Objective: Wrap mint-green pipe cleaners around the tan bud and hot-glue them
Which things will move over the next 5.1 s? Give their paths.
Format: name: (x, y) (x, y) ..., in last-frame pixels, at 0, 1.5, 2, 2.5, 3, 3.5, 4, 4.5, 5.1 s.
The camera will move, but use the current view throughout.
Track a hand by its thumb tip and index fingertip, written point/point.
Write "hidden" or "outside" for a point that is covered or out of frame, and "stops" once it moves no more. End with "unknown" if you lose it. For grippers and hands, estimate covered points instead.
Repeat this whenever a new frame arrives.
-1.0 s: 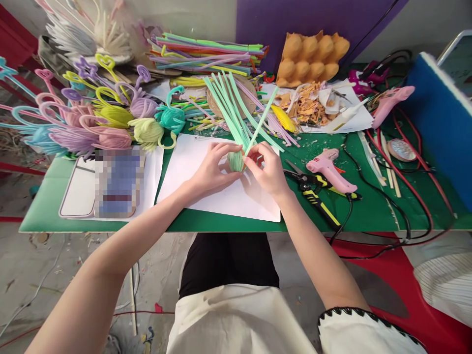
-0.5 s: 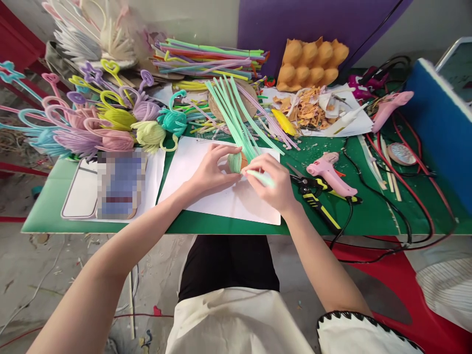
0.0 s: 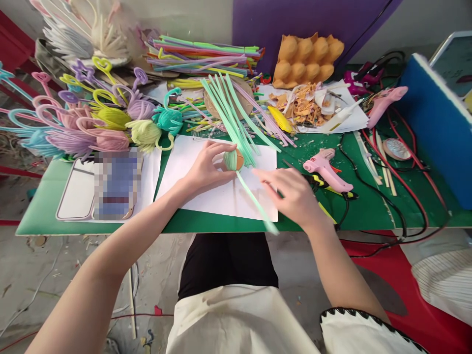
pink hot glue gun: (325, 168) (344, 163) (290, 145) (287, 156) (278, 175) stops
right hand: (271, 181)/(256, 173) (342, 163)/(343, 172) (279, 163)/(277, 162) (283, 169)/(272, 172) (269, 187)/(271, 198) (268, 188)/(271, 196) (268, 189)/(273, 200) (268, 187)/(276, 201) (266, 187)/(266, 194)

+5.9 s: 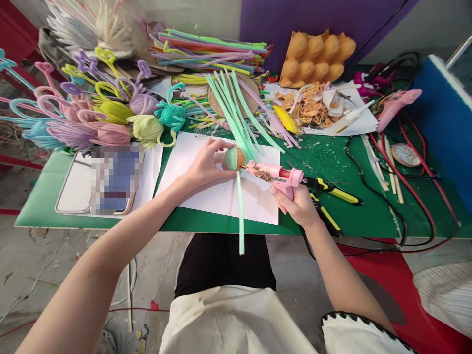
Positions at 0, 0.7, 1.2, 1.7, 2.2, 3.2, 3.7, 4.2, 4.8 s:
pink hot glue gun: (279, 176) (281, 174) (281, 175) (282, 175) (284, 175) (285, 174) (284, 174) (324, 161) (318, 172)
right hand: (268, 190)/(273, 200) (271, 189)/(273, 199) (270, 189)/(274, 200) (270, 188)/(272, 197) (271, 188)/(275, 198) (271, 187)/(266, 179) (271, 186)/(267, 184) (312, 178)/(313, 178) (316, 181)/(329, 173)

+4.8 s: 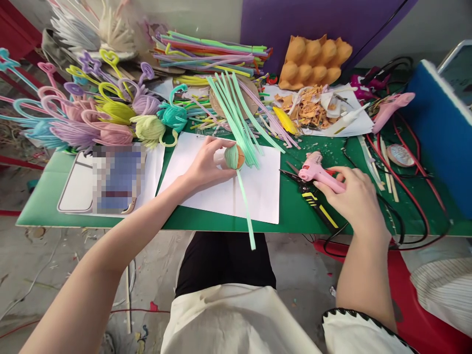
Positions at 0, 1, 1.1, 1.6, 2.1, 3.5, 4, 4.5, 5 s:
tan bud wrapped in mint-green pipe cleaner: (235, 156) (234, 158) (234, 158) (236, 159) (239, 163) (240, 163) (243, 165) (244, 167) (247, 172)
left hand: (229, 171)/(236, 148) (236, 173)/(236, 150) (235, 173)/(236, 150) (236, 174)/(237, 150) (238, 177)/(240, 153) (237, 174)/(239, 161) (240, 174)/(243, 163) (240, 175)/(247, 169) (243, 183)/(249, 180)
right hand: (316, 181)/(328, 173) (240, 164)/(237, 175) (238, 161)/(237, 171) (242, 140)/(243, 151) (242, 137)/(245, 148) (239, 139)/(245, 149) (241, 142)/(249, 151) (244, 145)/(252, 155) (248, 157)/(254, 165)

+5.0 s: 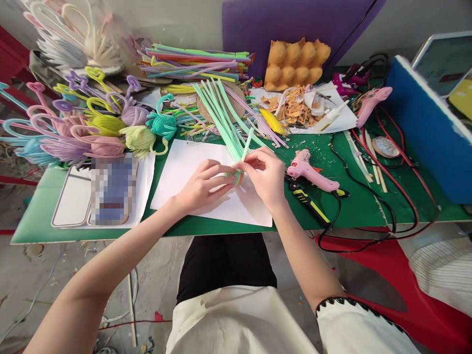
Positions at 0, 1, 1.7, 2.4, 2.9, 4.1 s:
tan bud wrapped in mint-green pipe cleaner: (235, 175) (229, 180) (230, 183) (228, 186) (226, 173) (224, 169)
left hand: (232, 185)/(237, 182) (236, 179)/(218, 164) (237, 188)/(219, 165) (237, 200)/(222, 170) (229, 189)/(224, 159) (226, 185)/(223, 157)
right hand: (234, 160)/(241, 167) (230, 165)/(239, 176) (229, 177)/(233, 175) (227, 198)/(232, 181) (226, 190)/(233, 167) (234, 179)/(233, 180)

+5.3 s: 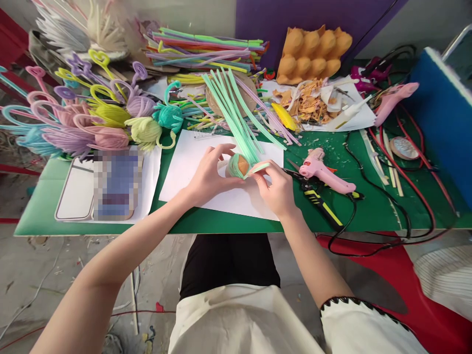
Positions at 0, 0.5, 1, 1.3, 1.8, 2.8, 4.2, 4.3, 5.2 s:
tan bud wrapped in mint-green pipe cleaner: (239, 166) (239, 166) (237, 164) (237, 160) (235, 153) (234, 158) (236, 165) stops
left hand: (244, 182)/(237, 150) (245, 184)/(240, 153) (245, 179)/(236, 152) (244, 170)/(235, 149) (242, 160)/(234, 150) (244, 171)/(232, 150) (242, 182)/(237, 155) stops
right hand: (253, 171)/(249, 178) (254, 171)/(252, 177) (260, 171)/(255, 176) (260, 166)/(257, 170) (255, 147)/(250, 153) (251, 157)/(246, 160) (247, 170)/(247, 174) stops

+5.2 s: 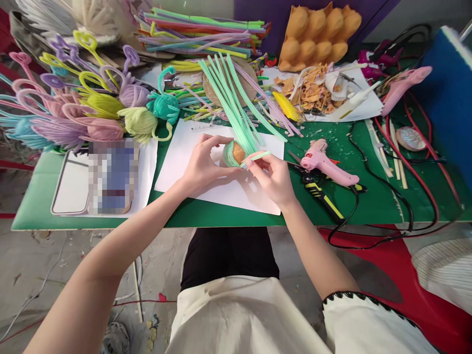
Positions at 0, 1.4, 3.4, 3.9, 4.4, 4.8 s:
tan bud wrapped in mint-green pipe cleaner: (235, 154) (236, 154) (279, 90) (274, 88) (270, 85) (252, 130)
pink hot glue gun: (324, 162) (348, 146) hidden hidden (363, 127) (349, 133)
left hand: (243, 171)/(234, 143) (234, 171)/(238, 141) (289, 88)/(277, 93) unknown
right hand: (246, 161)/(245, 166) (338, 160)/(344, 156) unknown

